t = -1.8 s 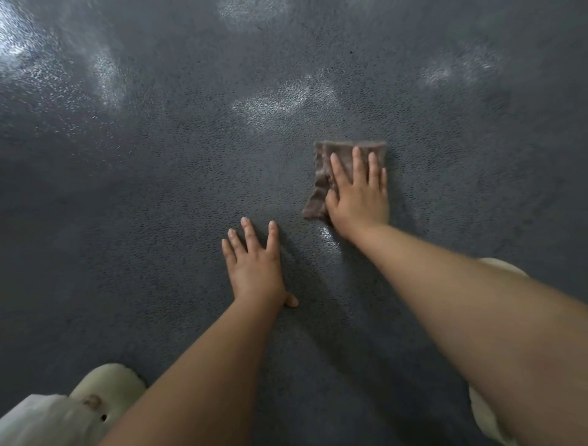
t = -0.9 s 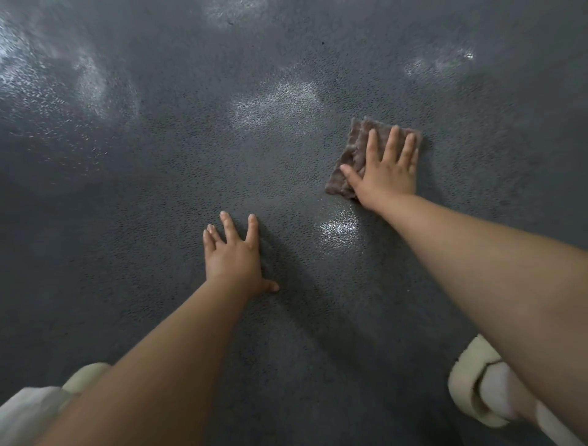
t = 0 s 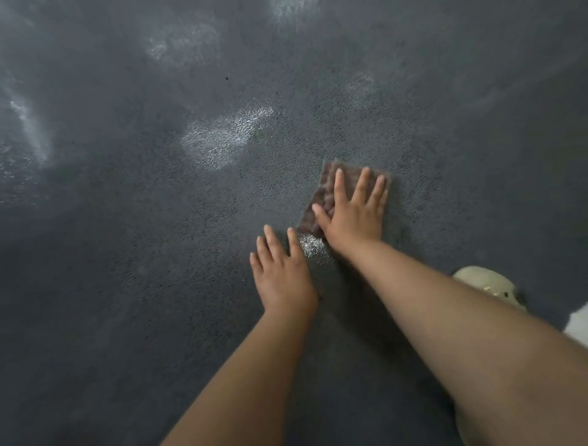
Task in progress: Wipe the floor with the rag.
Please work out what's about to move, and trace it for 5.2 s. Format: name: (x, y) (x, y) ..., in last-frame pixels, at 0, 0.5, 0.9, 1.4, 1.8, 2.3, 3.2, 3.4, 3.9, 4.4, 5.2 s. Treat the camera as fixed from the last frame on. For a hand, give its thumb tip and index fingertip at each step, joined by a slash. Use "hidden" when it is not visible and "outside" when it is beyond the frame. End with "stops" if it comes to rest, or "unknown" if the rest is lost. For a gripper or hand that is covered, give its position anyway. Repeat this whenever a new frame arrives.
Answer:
brown folded rag: (347, 199) (366, 234) (369, 179) (375, 134) (408, 158) (424, 290) (310, 322) (320, 326) (453, 343) (450, 257) (383, 325)
left hand: (314, 282)/(286, 222) (308, 271)/(289, 222) (321, 284)/(291, 222) (322, 286)/(292, 221) (323, 287)/(291, 221) (342, 287)/(321, 293) (314, 430)/(261, 346) (315, 429)/(261, 346) (317, 434)/(262, 347) (317, 429)/(263, 344) (315, 432)/(260, 352)
right hand: (316, 202)/(343, 166) (339, 251)/(366, 240) (333, 174)/(373, 146) (347, 135)/(366, 104) (390, 162)/(406, 132) (397, 298)/(419, 280) (285, 344)/(283, 302) (313, 340)/(310, 297) (429, 346)/(453, 328) (427, 254)/(445, 226) (371, 342)/(367, 297)

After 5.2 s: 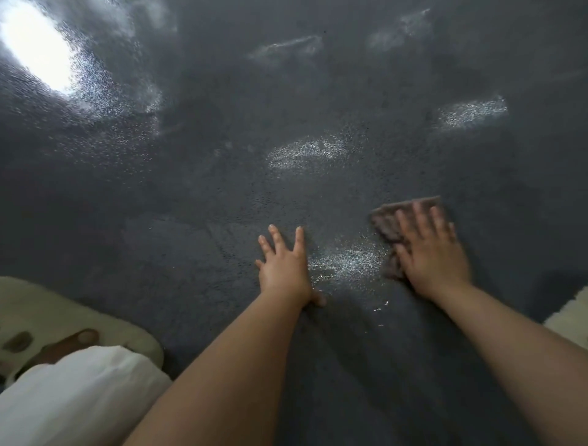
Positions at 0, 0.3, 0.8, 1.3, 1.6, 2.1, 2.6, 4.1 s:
brown folded rag: (411, 234) (437, 270) (307, 290) (310, 236) (250, 284) (282, 158) (235, 223) (163, 258)
left hand: (324, 300)/(297, 221) (325, 299)/(297, 221) (274, 283)/(283, 234) (238, 292)/(214, 228) (203, 266)/(200, 222) (187, 285)/(163, 223) (188, 284)/(165, 226) (100, 338)/(88, 289)
right hand: (395, 243)/(401, 210) (406, 275)/(432, 260) (296, 324)/(290, 291) (282, 244)/(290, 215) (252, 315)/(246, 298) (261, 160)/(268, 134) (214, 239)/(212, 212) (141, 278)/(134, 246)

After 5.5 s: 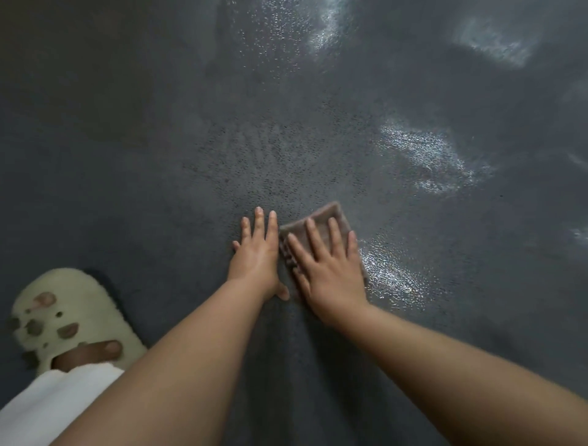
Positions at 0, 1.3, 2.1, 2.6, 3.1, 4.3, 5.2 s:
brown folded rag: (321, 246) (312, 240) (300, 134) (245, 171) (239, 98) (263, 182) (323, 232)
left hand: (289, 294)/(268, 209) (289, 280)/(269, 211) (253, 260)/(205, 198) (252, 261)/(199, 206) (254, 260)/(200, 206) (248, 300)/(192, 249) (249, 300)/(195, 247)
right hand: (295, 268)/(293, 242) (285, 253)/(296, 230) (273, 135)/(281, 107) (222, 186)/(216, 160) (212, 108)/(213, 82) (247, 200)/(245, 168) (310, 252)/(318, 226)

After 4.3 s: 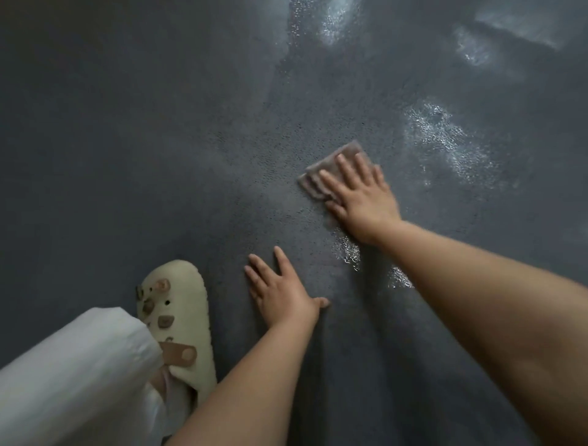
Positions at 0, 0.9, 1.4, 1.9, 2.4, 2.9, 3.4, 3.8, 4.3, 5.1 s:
brown folded rag: (342, 179) (403, 230) (404, 224) (497, 167) (339, 171) (223, 272) (283, 203) (278, 268) (378, 222) (409, 337)
left hand: (328, 295)/(272, 244) (328, 295)/(273, 243) (327, 294)/(272, 242) (324, 295)/(272, 242) (315, 288)/(267, 244) (253, 357)/(236, 347) (305, 350)/(226, 321) (303, 348)/(226, 320) (304, 348)/(224, 319) (372, 390)/(326, 321)
right hand: (326, 197)/(323, 165) (391, 250)/(393, 224) (379, 240)/(388, 207) (476, 163)/(505, 144) (310, 177)/(318, 148) (201, 299)/(184, 274) (277, 219)/(270, 192) (267, 299)/(251, 277) (371, 246)/(367, 220) (407, 380)/(392, 344)

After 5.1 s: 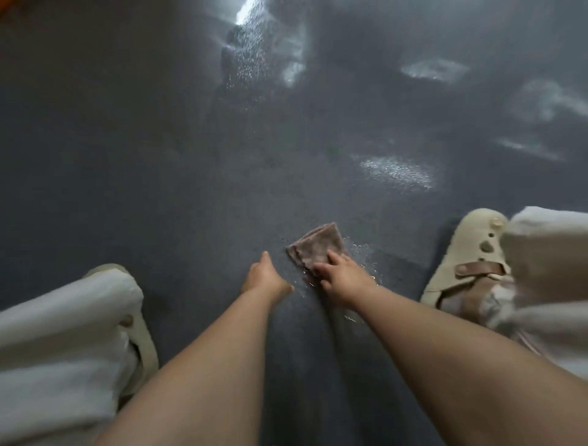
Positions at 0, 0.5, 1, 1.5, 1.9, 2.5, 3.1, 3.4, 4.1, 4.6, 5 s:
brown folded rag: (318, 250) (331, 263) (331, 263) (334, 254) (333, 247) (310, 259) (302, 254) (263, 240) (392, 256) (380, 217) (444, 210)
left hand: (293, 285)/(260, 249) (330, 291)/(296, 236) (325, 285)/(302, 249) (320, 241)/(306, 220) (321, 241)/(319, 241) (289, 284)/(296, 282) (328, 256)/(313, 229) (288, 226)/(270, 211) (370, 248)/(377, 217) (346, 238)/(338, 201) (368, 273)/(360, 218)
right hand: (321, 280)/(312, 263) (379, 291)/(373, 283) (378, 268)/(371, 265) (351, 263)/(358, 265) (352, 253)/(350, 250) (348, 251)/(331, 242) (385, 265)/(396, 244) (394, 266)/(401, 247) (397, 256)/(399, 244) (349, 228)/(353, 200) (419, 210)/(430, 192)

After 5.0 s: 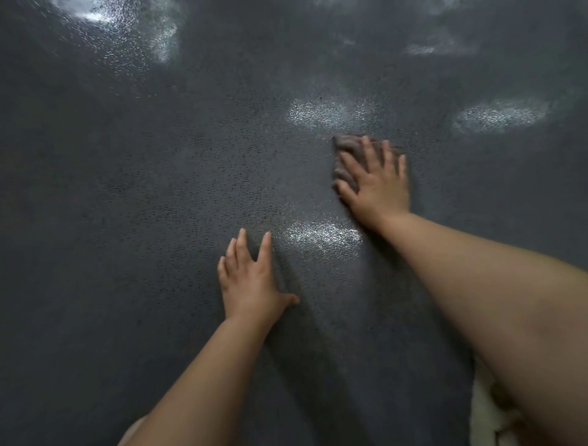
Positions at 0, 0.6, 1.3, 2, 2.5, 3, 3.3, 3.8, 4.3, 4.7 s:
brown folded rag: (366, 170) (363, 232) (391, 242) (447, 303) (510, 266) (438, 346) (458, 386) (496, 431) (441, 354) (422, 250)
left hand: (300, 290)/(265, 223) (272, 310)/(252, 261) (372, 322)/(350, 265) (391, 322)/(384, 269) (397, 339)/(383, 269) (369, 351)/(367, 289) (420, 423)/(415, 341) outside/(482, 371) (408, 377)/(408, 307) (390, 295)/(379, 247)
right hand: (336, 180)/(342, 150) (326, 240)/(335, 207) (369, 264)/(366, 228) (402, 310)/(413, 281) (469, 265)/(487, 237) (393, 364)/(409, 321) (439, 423)/(440, 372) outside/(463, 431) (395, 379)/(413, 337) (385, 278)/(388, 238)

